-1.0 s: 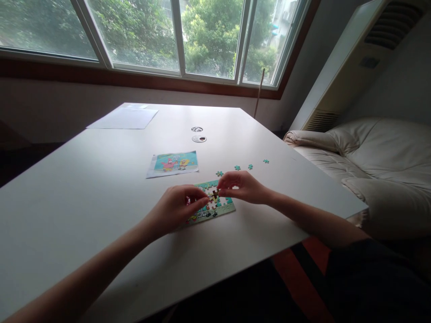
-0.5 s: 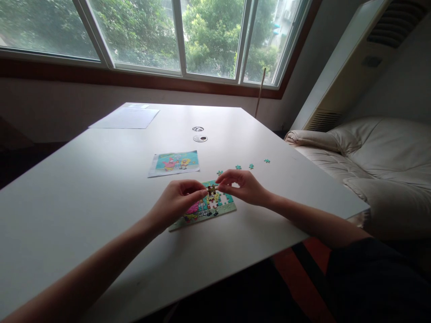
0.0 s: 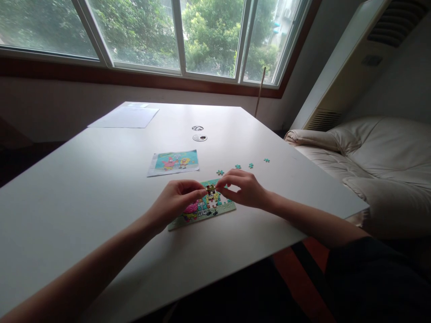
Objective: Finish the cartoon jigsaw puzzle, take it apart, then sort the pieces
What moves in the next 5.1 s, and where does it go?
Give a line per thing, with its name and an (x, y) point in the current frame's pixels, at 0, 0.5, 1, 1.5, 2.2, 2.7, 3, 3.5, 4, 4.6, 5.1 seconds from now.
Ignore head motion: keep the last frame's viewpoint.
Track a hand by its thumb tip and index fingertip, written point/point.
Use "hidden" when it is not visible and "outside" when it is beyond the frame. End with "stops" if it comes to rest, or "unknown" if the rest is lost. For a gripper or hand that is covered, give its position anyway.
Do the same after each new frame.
yellow and brown jigsaw piece: (211, 189) (211, 203) (212, 205) stops
teal jigsaw piece: (220, 172) (220, 172) (220, 172) (220, 172) (220, 172) (220, 172) (220, 172) (221, 173) (219, 177) (216, 179) (231, 177)
left hand: (208, 192)/(208, 196) (196, 208)/(208, 208) (195, 208)/(212, 207) (198, 209)/(212, 208) (185, 212)/(191, 194) (186, 212)/(191, 194) (186, 212)/(191, 194) (185, 212)/(190, 194) (187, 200)/(191, 191) (188, 191)/(191, 192) (188, 206)/(198, 204)
right hand: (220, 190)/(218, 190) (220, 201)/(219, 201) (221, 202)/(218, 204) (221, 204)/(218, 206) (233, 204)/(228, 198) (245, 173)/(241, 172) (231, 174)/(226, 170) (224, 176)/(223, 172) (223, 176)/(221, 175) (220, 178)/(218, 177) (234, 177)/(232, 175)

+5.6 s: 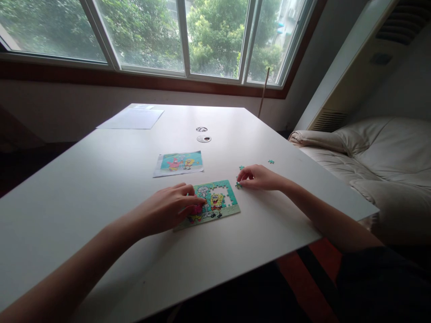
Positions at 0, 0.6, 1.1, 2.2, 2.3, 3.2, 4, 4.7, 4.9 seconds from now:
left hand: (196, 207)/(206, 205) (196, 207)/(207, 205) (194, 207)/(207, 205) (184, 220)/(196, 196) (175, 221)/(187, 189) (173, 225)/(180, 192) stops
right hand: (243, 185)/(238, 183) (246, 184)/(243, 184) (247, 184)/(244, 185) (239, 212)/(236, 199) (240, 212)/(234, 195) (240, 214)/(230, 192) stops

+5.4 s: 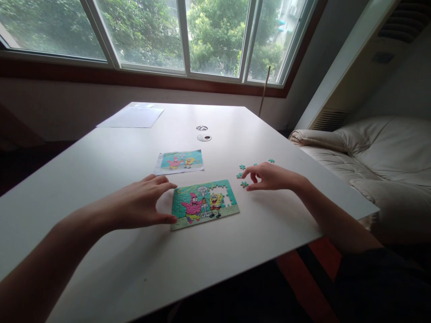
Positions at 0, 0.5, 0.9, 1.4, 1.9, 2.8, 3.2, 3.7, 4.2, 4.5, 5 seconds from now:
teal jigsaw piece: (244, 184) (242, 184) (235, 183) (218, 191) (216, 188) (217, 186) (215, 187) (222, 186) (226, 195) (226, 196) (228, 201)
left hand: (176, 219)/(181, 192) (176, 217)/(181, 190) (185, 201)/(186, 195) (214, 194)/(214, 198) (213, 189)/(213, 195) (215, 193)/(215, 197) (212, 189)/(212, 193) (212, 195)/(211, 198) (201, 204)/(209, 205) stops
right hand: (249, 191)/(244, 181) (248, 185)/(244, 184) (240, 187)/(241, 184) (223, 193)/(219, 189) (222, 191)/(223, 189) (223, 187)/(224, 187) (222, 193)/(223, 191) (228, 193)/(226, 186) (230, 199)/(230, 194) (231, 199)/(231, 194) (233, 206)/(231, 199)

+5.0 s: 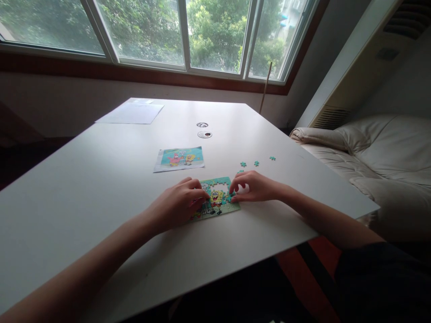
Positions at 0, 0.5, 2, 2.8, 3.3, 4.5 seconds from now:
left hand: (204, 201)/(210, 202) (223, 194)/(221, 201) (216, 206)/(228, 203) (213, 206)/(224, 205) (213, 206)/(221, 205) (216, 213)/(231, 209)

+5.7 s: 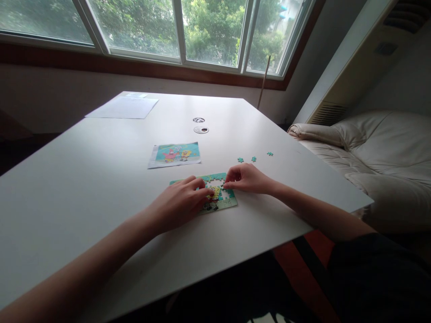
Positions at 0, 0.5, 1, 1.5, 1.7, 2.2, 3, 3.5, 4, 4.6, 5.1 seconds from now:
teal jigsaw piece: (223, 187) (223, 183) (224, 187) (224, 188) (226, 187) (232, 182) hidden hidden (235, 183) stops
left hand: (205, 198)/(215, 195) (205, 198)/(215, 196) (203, 198)/(214, 196) (204, 197)/(214, 195) (202, 198)/(213, 195) (216, 215)/(227, 206) (216, 216)/(226, 208) (216, 216)/(228, 209) (206, 204)/(213, 204) (200, 201)/(212, 196) (202, 203)/(214, 199)
right hand: (226, 188)/(228, 185) (226, 186)/(225, 184) (227, 192)/(225, 186) (227, 191)/(225, 186) (229, 189)/(229, 186) (234, 191)/(238, 189) (231, 201)/(236, 195) (233, 200)/(238, 193) (243, 183)/(237, 176) (241, 188)/(236, 183) (241, 189)/(236, 184)

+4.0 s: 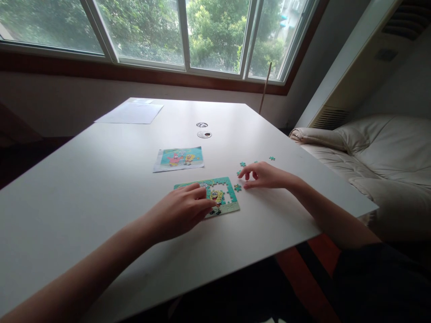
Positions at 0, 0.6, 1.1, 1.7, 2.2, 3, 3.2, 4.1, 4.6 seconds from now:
teal jigsaw piece: (238, 188) (238, 189) (239, 190) (236, 188) (228, 187) (222, 188) (221, 183) (227, 193) (227, 193)
left hand: (210, 208)/(217, 208) (204, 205)/(216, 200) (206, 207)/(218, 203) (207, 206)/(217, 203) (215, 198)/(218, 199) (220, 192)/(220, 195) (220, 187)/(218, 193) (212, 195)/(216, 196) (213, 198)/(218, 199)
right hand: (246, 188)/(240, 180) (244, 193)/(239, 187) (244, 194)/(239, 189) (241, 190)/(237, 186) (233, 189)/(231, 184) (226, 186)/(225, 181) (225, 191)/(226, 181) (233, 196)/(229, 191) (232, 197)/(228, 192)

